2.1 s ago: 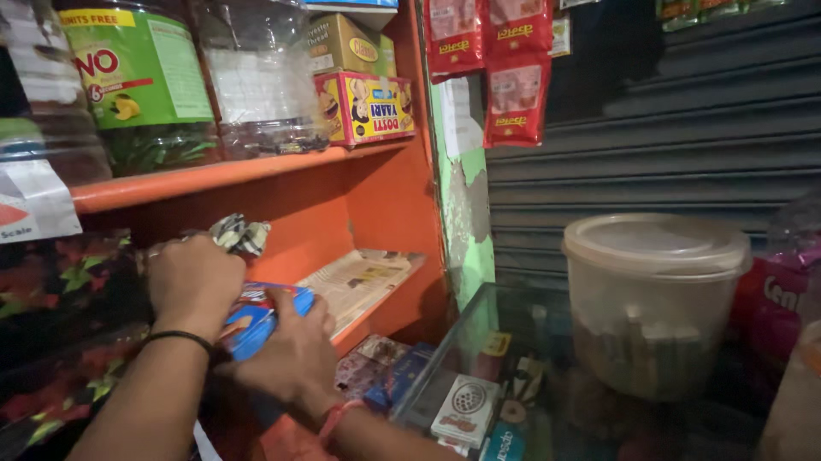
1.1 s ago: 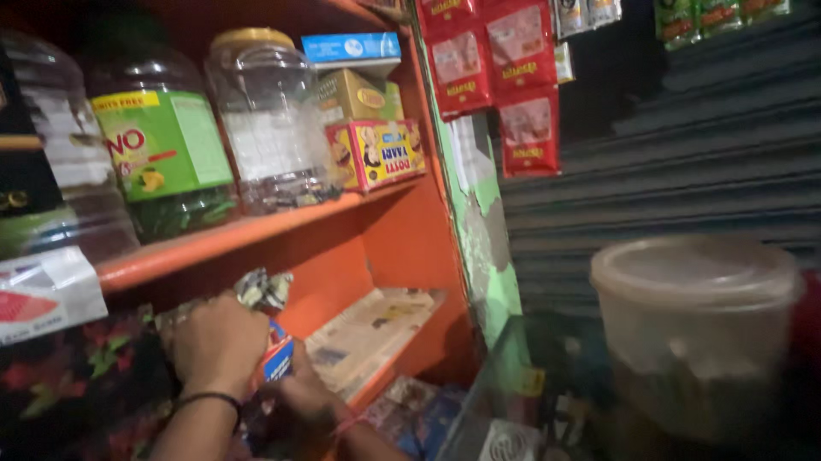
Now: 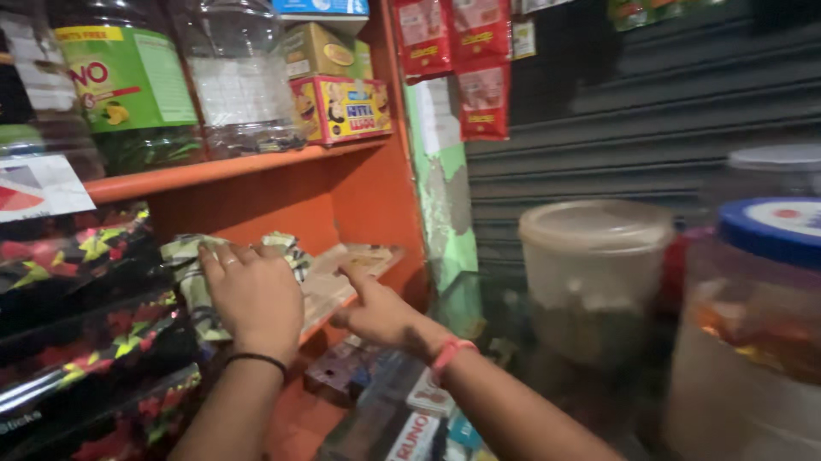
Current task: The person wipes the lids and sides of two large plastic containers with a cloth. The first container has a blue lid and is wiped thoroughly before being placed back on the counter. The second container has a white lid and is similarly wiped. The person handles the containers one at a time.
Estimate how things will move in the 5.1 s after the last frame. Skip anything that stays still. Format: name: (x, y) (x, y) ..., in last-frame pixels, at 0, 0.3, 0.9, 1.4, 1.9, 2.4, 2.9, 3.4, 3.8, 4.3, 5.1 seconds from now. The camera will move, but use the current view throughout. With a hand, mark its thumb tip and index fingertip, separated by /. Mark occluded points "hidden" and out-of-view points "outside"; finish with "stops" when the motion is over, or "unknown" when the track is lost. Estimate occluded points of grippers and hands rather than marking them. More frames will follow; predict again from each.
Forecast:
green checkered cloth: (224, 271) (302, 295) (428, 354) (423, 347) (444, 353) (575, 240) outside (605, 225) (549, 249) (537, 222) (510, 184)
clear plastic jar with blue lid: (754, 346) (754, 346) (754, 346) (754, 346) (754, 346) (754, 346) (688, 327) (520, 314) (484, 333) (481, 328) (499, 319)
left hand: (269, 261)/(250, 253) (365, 295)/(348, 284) (483, 376)/(447, 342) (452, 376)/(430, 350) (531, 418)/(521, 385) (559, 245)/(544, 224) outside (627, 215)/(578, 226) (563, 245)/(538, 246) (544, 214)/(516, 223) (518, 199)/(474, 208)
right hand: (341, 318)/(344, 269) (443, 382)/(438, 314) (518, 329)/(545, 259) (541, 314)/(629, 263) (527, 347)/(578, 278) (727, 295)/(817, 182) (733, 334)/outside (517, 376)/(675, 208) (497, 330)/(575, 237) (473, 335)/(613, 227) (487, 346)/(600, 228)

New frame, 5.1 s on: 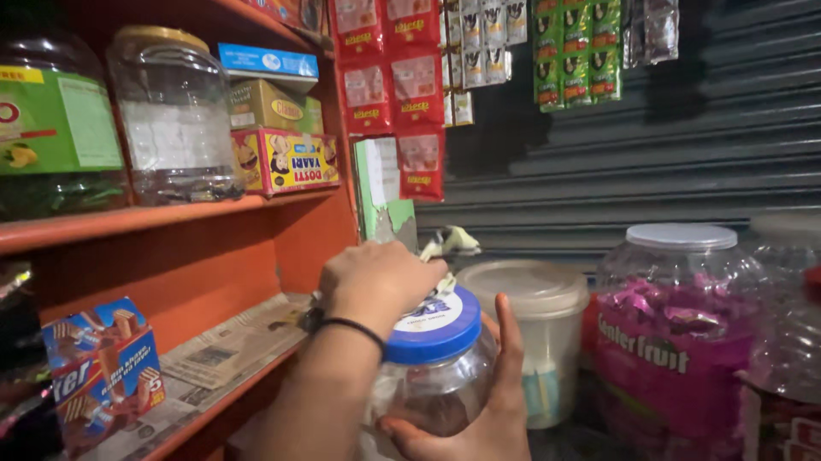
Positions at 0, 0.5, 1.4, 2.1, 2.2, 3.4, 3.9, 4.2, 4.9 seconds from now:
green checkered cloth: (434, 252) (454, 270) (418, 253) (429, 252) (414, 249) (443, 279) (444, 253) (473, 273) (452, 269)
clear plastic jar with blue lid: (434, 382) (417, 392) (426, 379) (417, 373) (427, 369) (421, 399) (434, 379) (424, 384) (409, 387)
left hand: (438, 267)/(399, 273) (458, 276)/(414, 279) (418, 267)/(381, 278) (431, 265)/(391, 273) (418, 264)/(380, 273) (455, 298)/(405, 299) (452, 271)/(407, 271) (482, 292)/(430, 290) (457, 283)/(408, 289)
right hand: (394, 425)/(510, 301) (408, 437)/(505, 295) (413, 438)/(485, 302) (417, 421)/(484, 313) (404, 432)/(494, 315) outside/(460, 321) (488, 313)/(449, 319) (459, 324)/(438, 311) (431, 390)/(462, 331)

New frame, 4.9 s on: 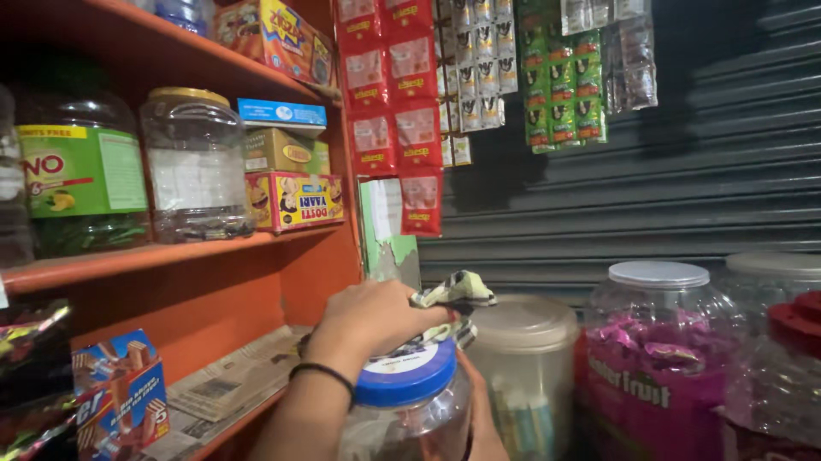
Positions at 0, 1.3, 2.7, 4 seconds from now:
green checkered cloth: (446, 302) (418, 283) (425, 291) (327, 334)
clear plastic jar with blue lid: (410, 420) (412, 434) outside (437, 439)
left hand: (451, 316)/(407, 321) (430, 301)/(393, 300) (432, 311)/(390, 298) (407, 293)/(378, 291)
right hand: (429, 421)/(460, 363) outside/(461, 362) outside/(460, 356) outside/(451, 364)

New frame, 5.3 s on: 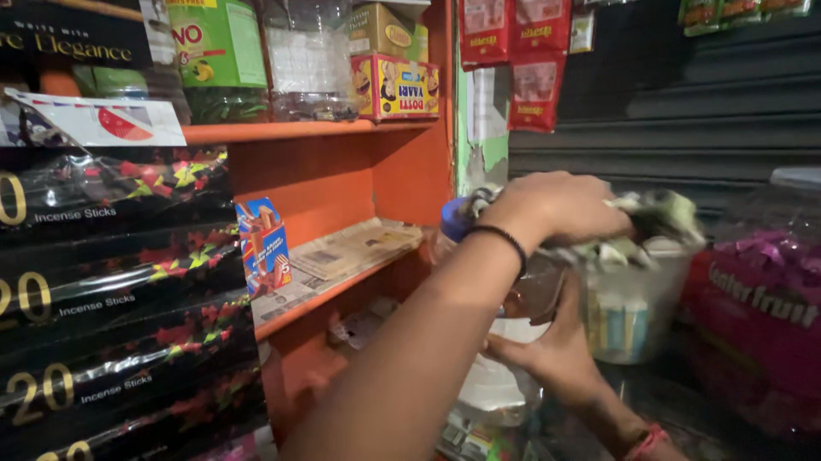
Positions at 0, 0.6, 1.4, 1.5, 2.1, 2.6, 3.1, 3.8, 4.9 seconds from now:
green checkered cloth: (622, 233) (588, 214) (550, 209) (534, 232) (550, 186) (522, 178) (527, 185) (532, 183) (555, 190)
clear plastic jar with blue lid: (507, 320) (496, 331) (490, 323) (487, 329) (510, 315) (511, 309) (512, 315) (520, 314) (515, 321)
left hand: (624, 226)/(604, 216) (595, 213)/(572, 212) (548, 212)/(537, 215) (529, 224)/(526, 223) (550, 192)/(517, 187) (522, 184)/(496, 182) (527, 191)/(497, 183) (536, 186)/(503, 181) (552, 194)/(518, 185)
right hand: (482, 338)/(531, 270) (470, 350)/(523, 278) (473, 347)/(519, 284) (474, 349)/(521, 283) (474, 343)/(537, 273) (471, 347)/(536, 269) (470, 345)/(535, 270) (487, 352)/(539, 274) (483, 350)/(529, 281)

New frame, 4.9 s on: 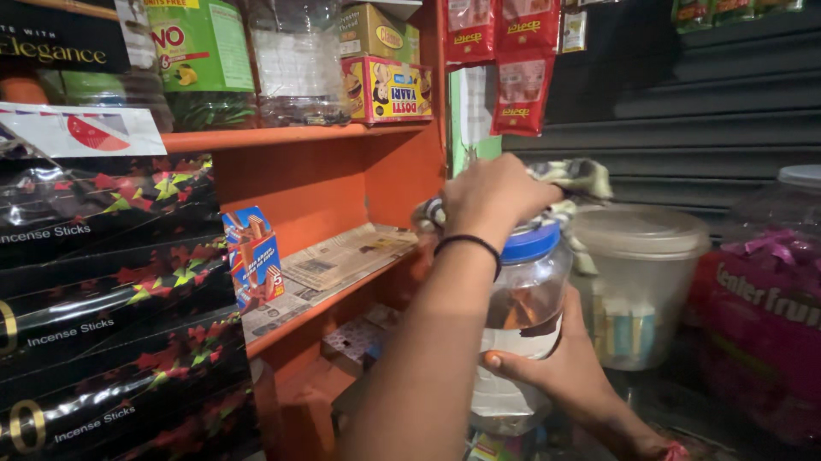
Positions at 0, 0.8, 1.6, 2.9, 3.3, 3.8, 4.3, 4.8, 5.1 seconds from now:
green checkered cloth: (558, 192) (526, 179) (551, 199) (457, 197) (449, 191) (450, 192) (513, 190) (547, 180) (552, 201)
clear plastic jar with blue lid: (522, 327) (525, 319) (501, 327) (508, 317) (517, 315) (515, 313) (501, 316) (481, 323) (483, 320)
left hand: (556, 196)/(520, 187) (513, 182)/(496, 184) (534, 203)/(515, 200) (460, 181)/(462, 194) (457, 178)/(462, 191) (454, 177)/(458, 193) (499, 189)/(488, 194) (514, 124)/(501, 167) (540, 230)/(518, 206)
right hand: (491, 358)/(533, 284) (494, 358)/(537, 282) (490, 360)/(515, 287) (490, 374)/(534, 289) (548, 307)/(528, 307) (541, 325)/(536, 304) (489, 379)/(511, 293) (489, 376)/(502, 300) (486, 370)/(498, 311)

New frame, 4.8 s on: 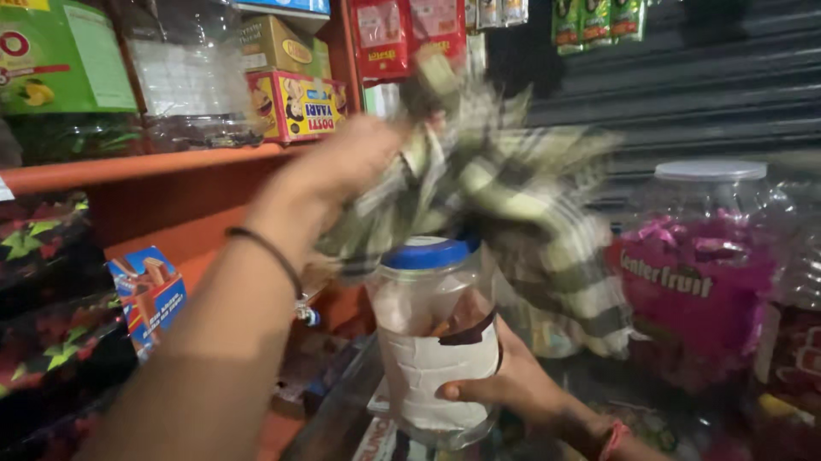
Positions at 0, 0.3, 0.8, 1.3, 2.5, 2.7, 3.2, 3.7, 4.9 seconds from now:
green checkered cloth: (481, 192) (486, 210) (485, 213) (297, 211) (389, 215) (418, 181) (408, 238) (411, 243) (406, 276)
clear plastic jar with blue lid: (434, 339) (434, 335) (435, 330) (430, 324) (444, 326) (452, 331) (475, 336) (476, 323) (484, 321)
left hand: (446, 140)/(435, 181) (479, 240)/(453, 217) (438, 206)/(421, 202) (319, 175)/(320, 160) (434, 190)/(409, 198) (435, 176)/(413, 178) (362, 142)/(387, 155) (511, 344)/(432, 283) (503, 333)/(455, 288)
right hand: (449, 392)/(449, 312) (444, 385)/(446, 323) (449, 391)/(457, 302) (442, 388)/(451, 293) (429, 322)/(496, 219) (406, 270)/(454, 146) (392, 262)/(404, 164) (412, 228)/(418, 202) (391, 244)/(399, 220)

